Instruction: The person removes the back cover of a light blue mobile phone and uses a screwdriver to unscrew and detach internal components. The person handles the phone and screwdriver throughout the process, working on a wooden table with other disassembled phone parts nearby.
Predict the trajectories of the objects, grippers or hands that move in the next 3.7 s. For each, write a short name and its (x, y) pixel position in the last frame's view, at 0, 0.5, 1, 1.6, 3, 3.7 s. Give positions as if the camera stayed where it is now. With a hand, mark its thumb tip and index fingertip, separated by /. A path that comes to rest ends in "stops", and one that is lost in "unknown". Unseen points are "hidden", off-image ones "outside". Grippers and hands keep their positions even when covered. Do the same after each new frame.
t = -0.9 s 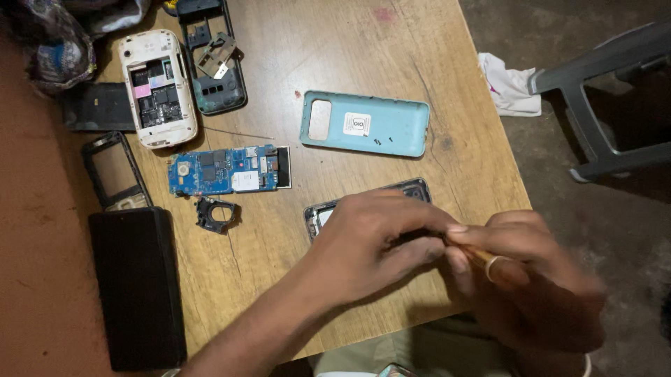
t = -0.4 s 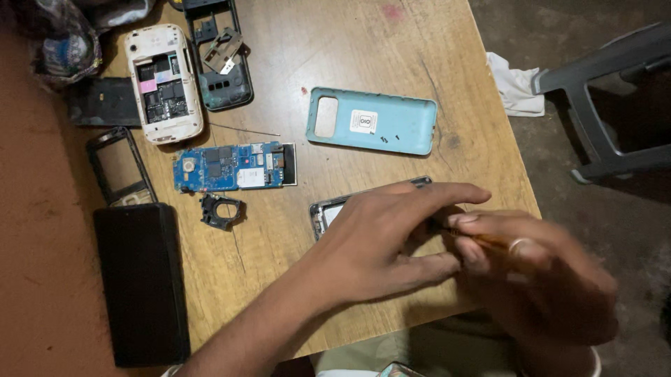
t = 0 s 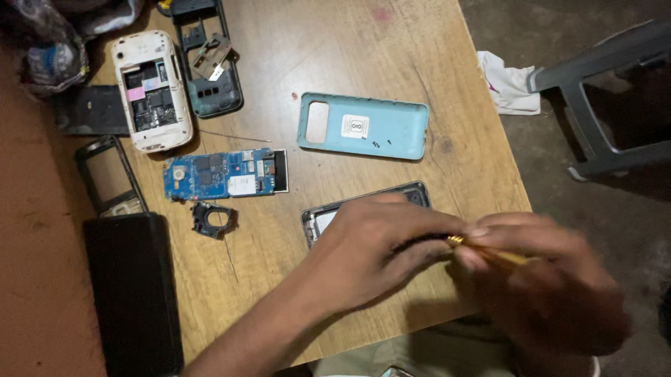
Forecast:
gold precision screwdriver: (491, 252) (487, 251) (481, 255) (493, 257) (479, 245) (510, 240)
left hand: (452, 258)/(466, 233) (445, 261)/(471, 213) (447, 254)/(455, 229) (461, 261)/(468, 234) (422, 247)/(425, 193) (432, 248)/(420, 222)
right hand: (467, 258)/(482, 253) (460, 265)/(495, 246) (445, 264)/(463, 262) (455, 259)/(485, 253) (448, 256)/(467, 220) (469, 242)/(542, 221)

